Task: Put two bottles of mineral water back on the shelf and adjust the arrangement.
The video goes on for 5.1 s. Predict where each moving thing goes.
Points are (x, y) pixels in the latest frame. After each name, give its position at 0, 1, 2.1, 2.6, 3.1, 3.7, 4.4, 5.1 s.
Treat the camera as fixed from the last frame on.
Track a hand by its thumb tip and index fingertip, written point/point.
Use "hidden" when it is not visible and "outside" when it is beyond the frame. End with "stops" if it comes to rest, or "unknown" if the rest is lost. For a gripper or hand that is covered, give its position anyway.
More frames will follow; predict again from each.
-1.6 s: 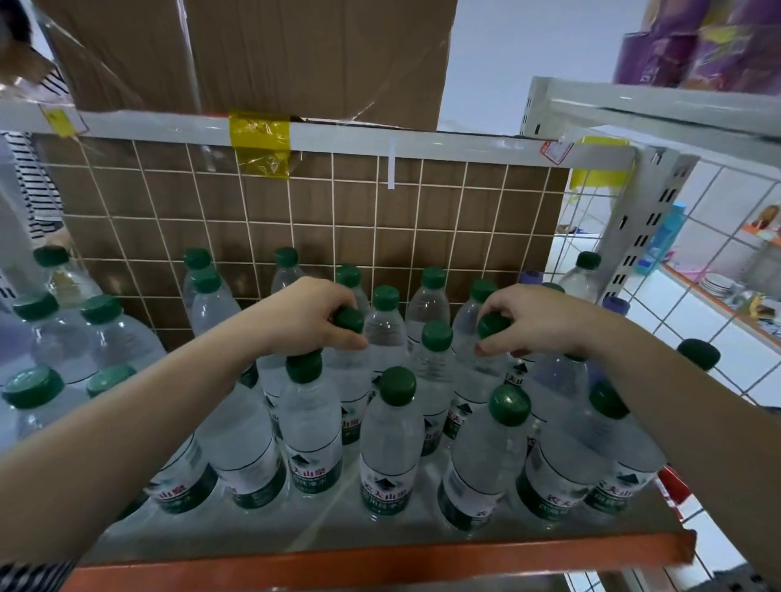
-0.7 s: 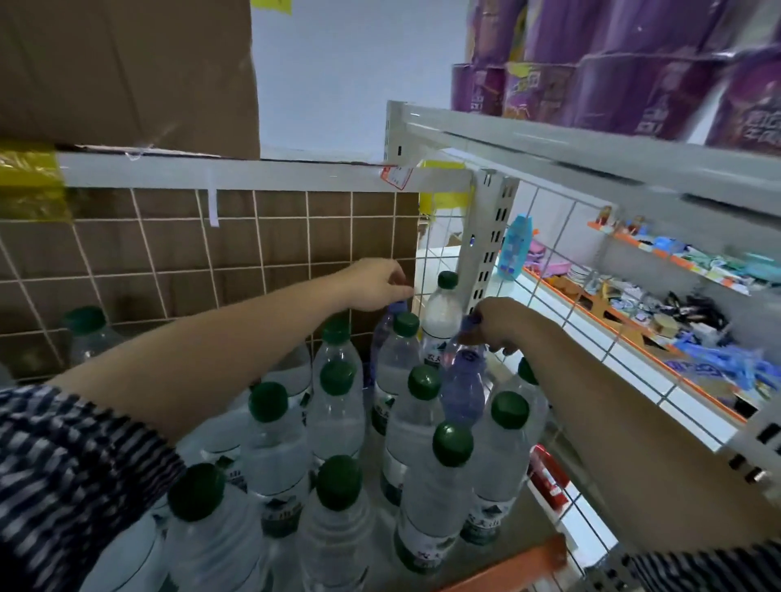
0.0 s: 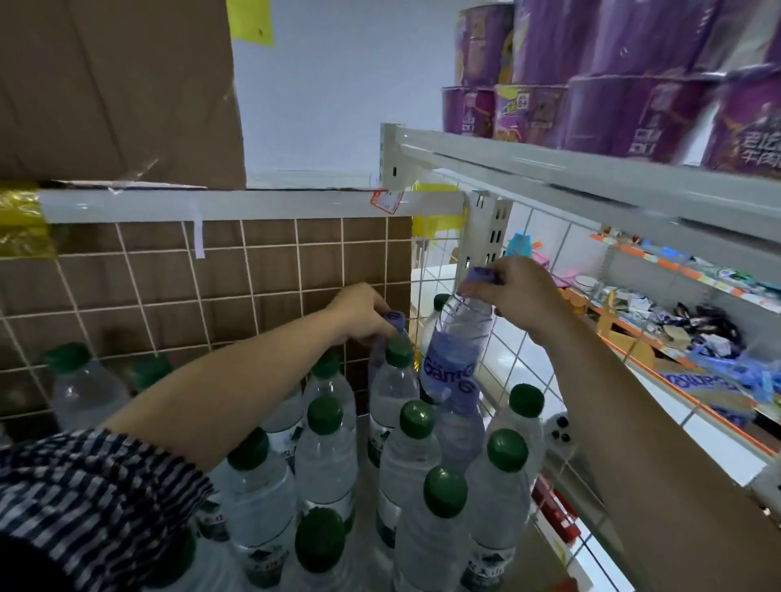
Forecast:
purple-capped Ganten water bottle: (458, 342) (20, 476) hidden hidden hidden hidden hidden hidden
left hand: (399, 337)/(392, 325) outside unknown
right hand: (456, 285)/(472, 289) (156, 59)/(165, 130) unknown

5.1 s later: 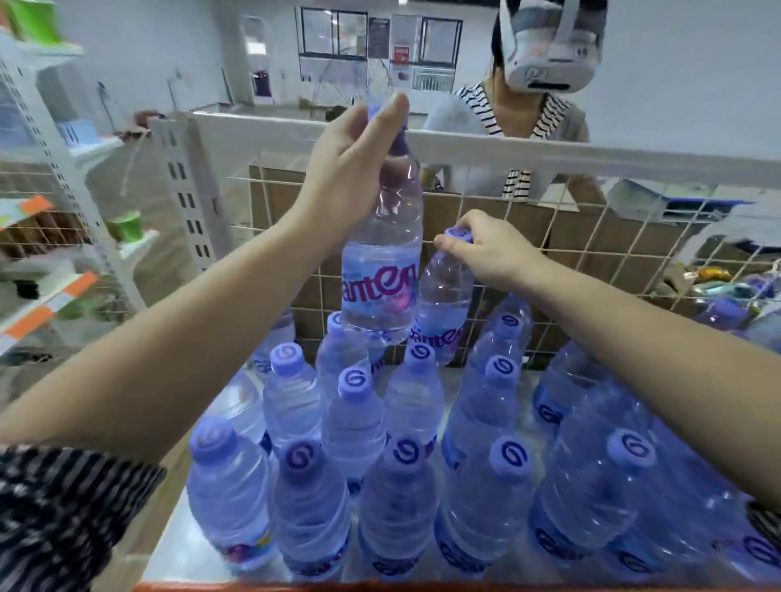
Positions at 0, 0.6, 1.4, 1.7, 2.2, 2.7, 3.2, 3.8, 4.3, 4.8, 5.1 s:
purple-capped Ganten water bottle: (382, 238) (400, 286) (405, 349) stops
purple-capped Ganten water bottle: (442, 299) (447, 338) (451, 337) (451, 337) hidden hidden hidden hidden hidden hidden hidden
purple-capped Ganten water bottle: hidden hidden hidden hidden hidden outside outside outside (760, 364) (743, 345) (740, 344)
purple-capped Ganten water bottle: hidden hidden hidden hidden hidden (761, 329) (761, 329) (780, 343) (773, 347) (779, 346) outside
left hand: (399, 105)/(401, 142) (421, 204)/(415, 221) (436, 295)/(426, 292) (528, 283)/(517, 273) (703, 307)/(680, 298) outside outside outside outside/(761, 318) (773, 315)/(751, 305) (764, 316)/(736, 305)
right hand: (435, 234)/(454, 237) (441, 294)/(466, 299) (563, 272)/(551, 279) (609, 287)/(597, 286) (775, 282)/(756, 280) outside outside outside outside outside outside/(779, 295)

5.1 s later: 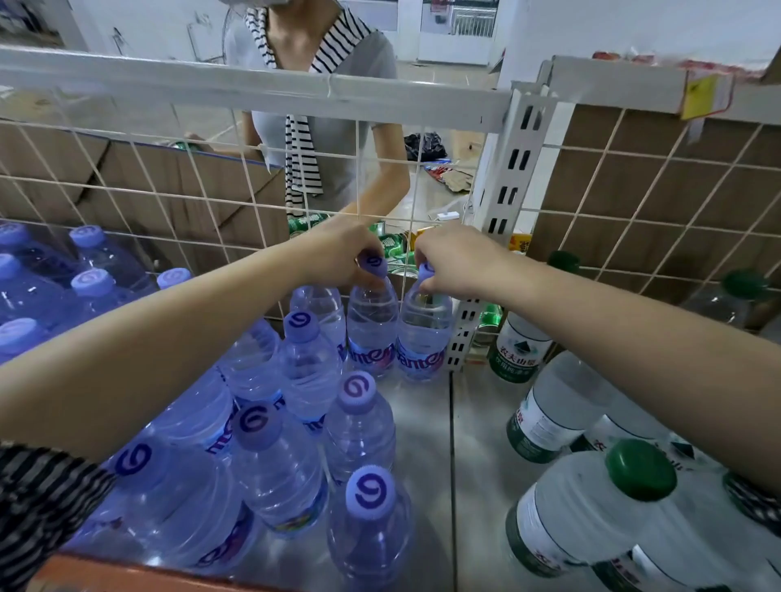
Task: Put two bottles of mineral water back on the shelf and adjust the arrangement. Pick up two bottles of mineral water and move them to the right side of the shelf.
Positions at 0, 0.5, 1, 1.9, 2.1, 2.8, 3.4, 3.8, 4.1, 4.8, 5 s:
purple-capped Ganten water bottle: hidden hidden hidden (158, 316) (192, 297) (219, 301) (215, 306) stops
purple-capped Ganten water bottle: (195, 329) (195, 329) (195, 329) (223, 311) (251, 299) (271, 307) (269, 317) stops
purple-capped Ganten water bottle: (129, 305) (129, 305) (129, 305) (129, 305) (129, 305) (129, 305) (129, 305) (92, 324) (101, 307) (118, 290) (105, 293)
purple-capped Ganten water bottle: hidden hidden hidden hidden hidden hidden hidden (114, 286) (144, 288) (171, 298) (169, 303)
left hand: (386, 286)/(364, 269) (335, 297)/(319, 274) (309, 256)/(309, 234) (150, 286)/(156, 263) (183, 267)/(196, 251) (216, 281)/(231, 250) (69, 243)/(79, 234) (21, 302)/(36, 271) (45, 281)/(68, 257) (99, 266)/(124, 236) (59, 227)/(81, 201)
right hand: (419, 277)/(426, 262) (419, 281)/(423, 263) (381, 247)/(388, 230) (197, 277)/(237, 261) (224, 258)/(267, 249) (242, 279)/(262, 255) (127, 228)/(153, 216) (74, 250)/(77, 222) (102, 245)/(135, 238) (134, 250)/(161, 243) (100, 244)/(149, 234)

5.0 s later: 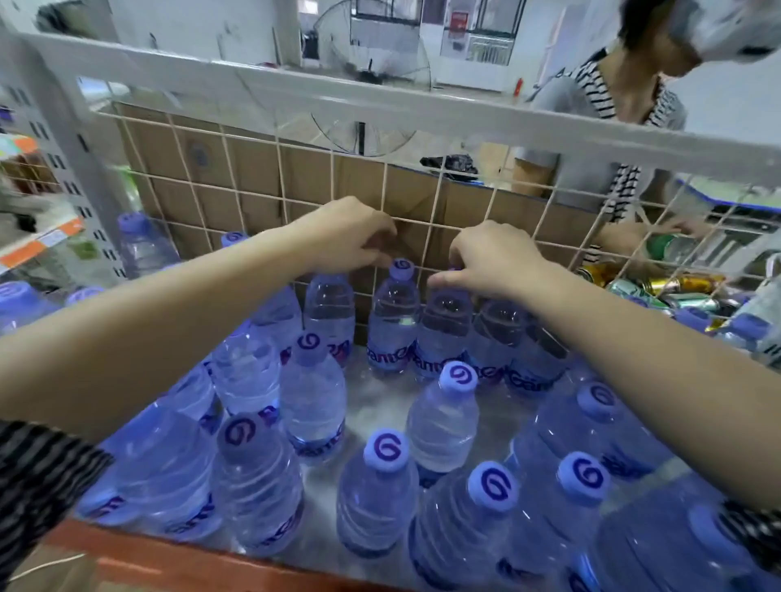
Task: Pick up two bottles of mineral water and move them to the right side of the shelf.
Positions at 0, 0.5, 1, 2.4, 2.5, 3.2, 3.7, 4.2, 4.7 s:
purple-capped Ganten water bottle: (278, 320) (264, 302) (282, 293) (198, 284) stops
purple-capped Ganten water bottle: (330, 315) (321, 308) (334, 302) (194, 277) stops
purple-capped Ganten water bottle: (146, 250) (146, 250) (146, 250) (141, 270) (145, 271) (138, 271) (131, 270) (137, 270) (135, 234)
purple-capped Ganten water bottle: hidden (199, 321) (199, 321) (192, 314) (195, 312) (193, 276) (182, 274) stops
left hand: (387, 260)/(393, 233) (282, 299)/(277, 272) (289, 263)/(311, 257) (157, 237)/(156, 220) (157, 245)/(151, 225) (147, 246)/(162, 221) (135, 251)/(156, 230) (145, 247)/(161, 227) (195, 245)/(206, 225)
right hand: (422, 278)/(466, 270) (320, 286)/(312, 254) (339, 273)/(357, 262) (171, 298)/(169, 269) (173, 292)/(179, 269) (172, 246)/(205, 235) (161, 241)/(192, 231) (165, 247)/(199, 236) (230, 256)/(233, 244)

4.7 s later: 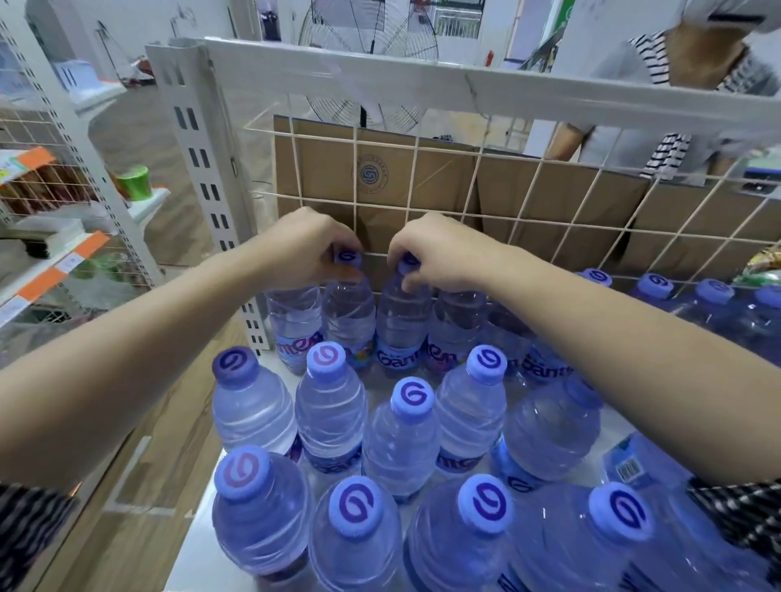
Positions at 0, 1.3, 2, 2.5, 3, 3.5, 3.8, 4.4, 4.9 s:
purple-capped Ganten water bottle: (349, 311) (342, 275) stops
purple-capped Ganten water bottle: (253, 409) (276, 358) (281, 352) (281, 351) (290, 341) stops
purple-capped Ganten water bottle: (331, 409) (340, 359) (336, 364) (336, 362) (343, 382) stops
purple-capped Ganten water bottle: (402, 439) (402, 439) (402, 439) (402, 439) (402, 439) (402, 439) (401, 416) (409, 361) (410, 363)
purple-capped Ganten water bottle: (470, 409) (470, 409) (470, 409) (470, 409) (470, 409) (470, 409) (475, 393) (471, 365) (478, 368)
left hand: (362, 274)/(364, 249) (282, 325)/(299, 292) (276, 313)/(294, 284) (284, 313)/(292, 280) (266, 390)/(295, 365) (425, 412)/(424, 376) (433, 383)/(416, 347) (434, 328)/(438, 302) (434, 337)/(440, 302)
right hand: (400, 283)/(395, 268) (330, 316)/(373, 299) (317, 316)/(358, 312) (312, 338)/(362, 304) (306, 475)/(312, 427) (461, 399)/(439, 367) (475, 365)/(470, 336) (475, 335)/(466, 313) (474, 337)/(478, 309)

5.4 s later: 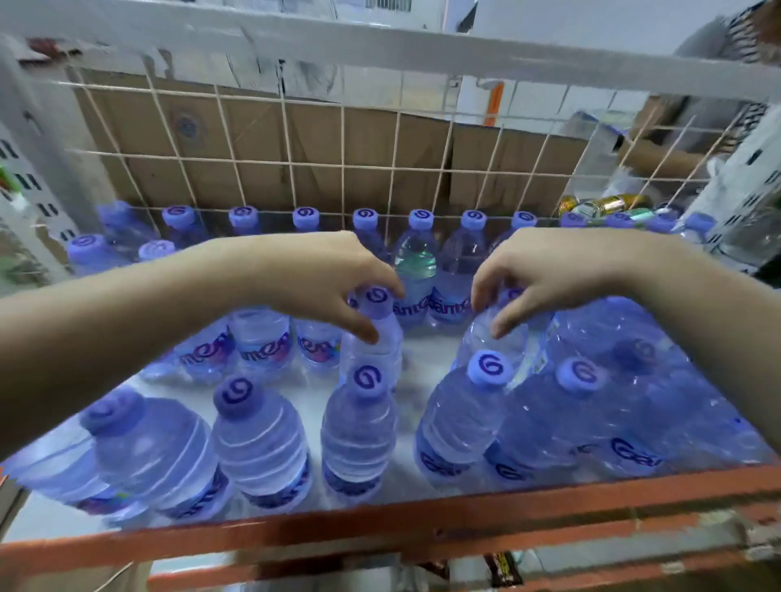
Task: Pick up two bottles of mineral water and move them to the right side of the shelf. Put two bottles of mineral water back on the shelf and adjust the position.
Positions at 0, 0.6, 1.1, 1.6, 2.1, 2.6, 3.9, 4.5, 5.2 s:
purple-capped Ganten water bottle: (371, 342) (377, 310) (373, 304) (375, 305) (380, 325) (380, 325) (380, 325) hidden hidden
purple-capped Ganten water bottle: (491, 342) (445, 312) (431, 303) (429, 303) (430, 316) (430, 316) (430, 316) hidden hidden
purple-capped Ganten water bottle: hidden hidden hidden (578, 328) (578, 328) (572, 328) (515, 298) (609, 317) (609, 317)
purple-capped Ganten water bottle: hidden hidden hidden hidden (659, 285) (659, 302) (585, 293) (645, 310) (645, 310)
purple-capped Ganten water bottle: hidden hidden hidden hidden (643, 318) (643, 318) (643, 318) (644, 307) (580, 300)
purple-capped Ganten water bottle: hidden hidden hidden hidden (729, 356) (729, 356) (729, 356) (753, 341) (636, 293)
left hand: (387, 337)/(409, 295) (384, 281)/(384, 258) (368, 274)/(393, 255) (383, 283)/(392, 253) (620, 275)/(591, 261) (615, 305)/(585, 280) (524, 276)/(516, 255) (700, 293)/(683, 252) (614, 275)/(611, 249)
right hand: (482, 334)/(473, 314) (457, 277)/(469, 266) (436, 267)/(448, 251) (429, 267)/(448, 258) (614, 247)/(606, 233) (608, 278)/(593, 256) (561, 267)/(564, 252) outside/(750, 302) (651, 264)/(662, 251)

